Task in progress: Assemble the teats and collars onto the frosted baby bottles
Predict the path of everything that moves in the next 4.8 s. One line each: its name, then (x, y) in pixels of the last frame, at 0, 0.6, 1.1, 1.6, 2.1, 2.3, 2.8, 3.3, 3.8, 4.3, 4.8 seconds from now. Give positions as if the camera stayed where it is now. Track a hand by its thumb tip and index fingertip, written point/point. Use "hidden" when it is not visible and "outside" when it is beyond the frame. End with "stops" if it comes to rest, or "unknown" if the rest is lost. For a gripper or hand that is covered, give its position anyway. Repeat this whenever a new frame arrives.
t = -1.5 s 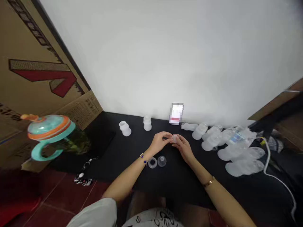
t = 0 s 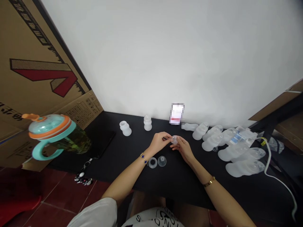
left hand: (172, 139)/(173, 139) (171, 134)/(171, 133) (175, 141)/(174, 137) (174, 142)/(175, 139) (174, 143)/(176, 140) (173, 144)/(175, 139) (173, 142)/(174, 141) (173, 140)/(173, 142) (172, 136)/(174, 134) stops
right hand: (177, 137)/(173, 137) (175, 138)/(174, 138) (175, 139)/(177, 141) (174, 142)/(175, 140) (173, 143)/(175, 140) (173, 143)/(175, 140) (174, 140)/(174, 141) (174, 140)/(173, 142) (177, 138)/(174, 134) (174, 141)/(176, 133) (174, 141)/(175, 134)

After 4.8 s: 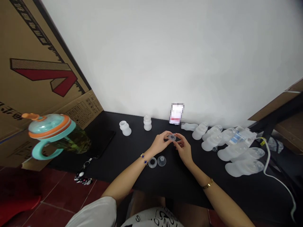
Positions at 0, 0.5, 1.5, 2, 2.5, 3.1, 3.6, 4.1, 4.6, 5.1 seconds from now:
clear teat with collar: (172, 137) (172, 137) (172, 137) (171, 138) (169, 138) (169, 138) (168, 138) (167, 136) (166, 131) (168, 131)
frosted baby bottle: (189, 127) (189, 127) (189, 127) (189, 127) (189, 127) (185, 129) (182, 130) (179, 135) (179, 134) (177, 136)
left hand: (173, 140)/(174, 134) (173, 139)/(173, 135) (173, 138)/(173, 135) (173, 139)/(172, 136) (170, 139)/(169, 136) (171, 140)/(170, 136) (171, 139)/(169, 136) (169, 138)/(168, 134) (167, 132)/(166, 128) (166, 129)/(166, 130)
right hand: (174, 141)/(175, 134) (174, 140)/(175, 134) (174, 140)/(173, 134) (177, 138)/(175, 134) (185, 136)/(185, 125) (185, 136)/(184, 124) (185, 136)/(181, 126) (183, 140)/(178, 129) (176, 137)/(180, 130) (177, 136)/(175, 132)

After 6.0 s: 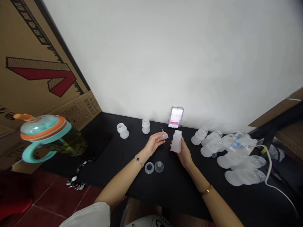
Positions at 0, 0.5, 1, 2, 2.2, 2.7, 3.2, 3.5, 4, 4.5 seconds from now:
frosted baby bottle: (177, 141) (174, 143) (174, 143) (172, 145) (172, 146) stops
right hand: (181, 136)/(174, 137) (173, 142)/(173, 137) (175, 141)/(172, 138) (171, 144)/(170, 139) (170, 145)/(169, 139) stops

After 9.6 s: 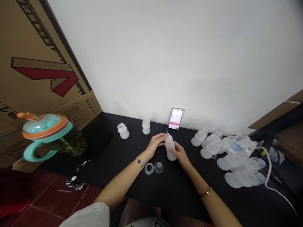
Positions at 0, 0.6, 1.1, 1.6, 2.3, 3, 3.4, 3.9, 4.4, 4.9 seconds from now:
right hand: (168, 148)/(167, 141) (168, 148)/(167, 142) (168, 147)/(167, 141) (168, 148)/(167, 141) (168, 148)/(167, 141) (168, 148)/(167, 142) (168, 148)/(167, 141) (168, 147)/(167, 142) (168, 148)/(167, 141) (172, 143)/(167, 142)

